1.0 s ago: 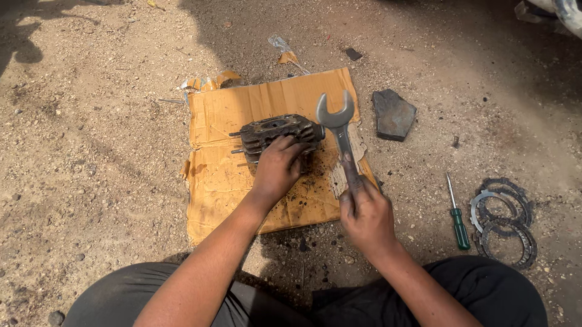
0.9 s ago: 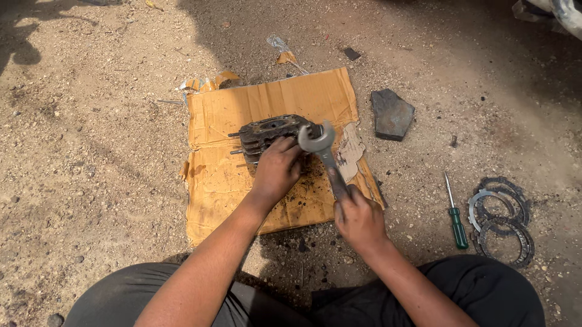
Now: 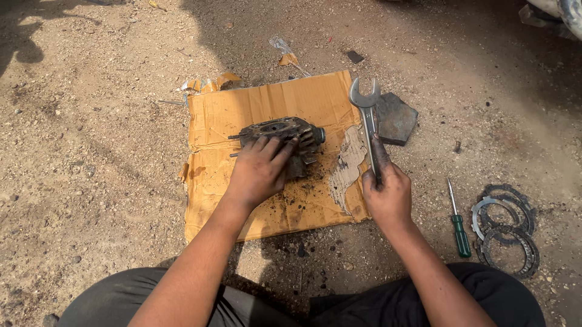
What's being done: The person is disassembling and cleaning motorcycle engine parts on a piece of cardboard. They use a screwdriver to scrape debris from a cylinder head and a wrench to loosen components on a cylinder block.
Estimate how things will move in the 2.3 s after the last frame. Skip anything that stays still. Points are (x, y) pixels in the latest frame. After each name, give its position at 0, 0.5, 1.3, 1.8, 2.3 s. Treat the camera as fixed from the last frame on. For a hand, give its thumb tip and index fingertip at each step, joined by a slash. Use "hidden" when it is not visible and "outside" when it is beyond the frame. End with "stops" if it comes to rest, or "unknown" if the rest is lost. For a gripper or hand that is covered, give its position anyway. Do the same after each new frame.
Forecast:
large steel open-end wrench: (370, 133) (317, 173) (336, 165) stops
small flat dark metal blade: hidden (319, 111) (319, 111) (329, 79) (349, 107)
left hand: (286, 164)/(292, 139) (250, 129)/(255, 116) (247, 135)/(254, 119) (260, 138)/(267, 123) (248, 138)/(257, 126)
right hand: (372, 173)/(380, 141) (336, 207)/(327, 188) (352, 173)/(353, 159) (342, 87)/(335, 78) (365, 120)/(365, 107)

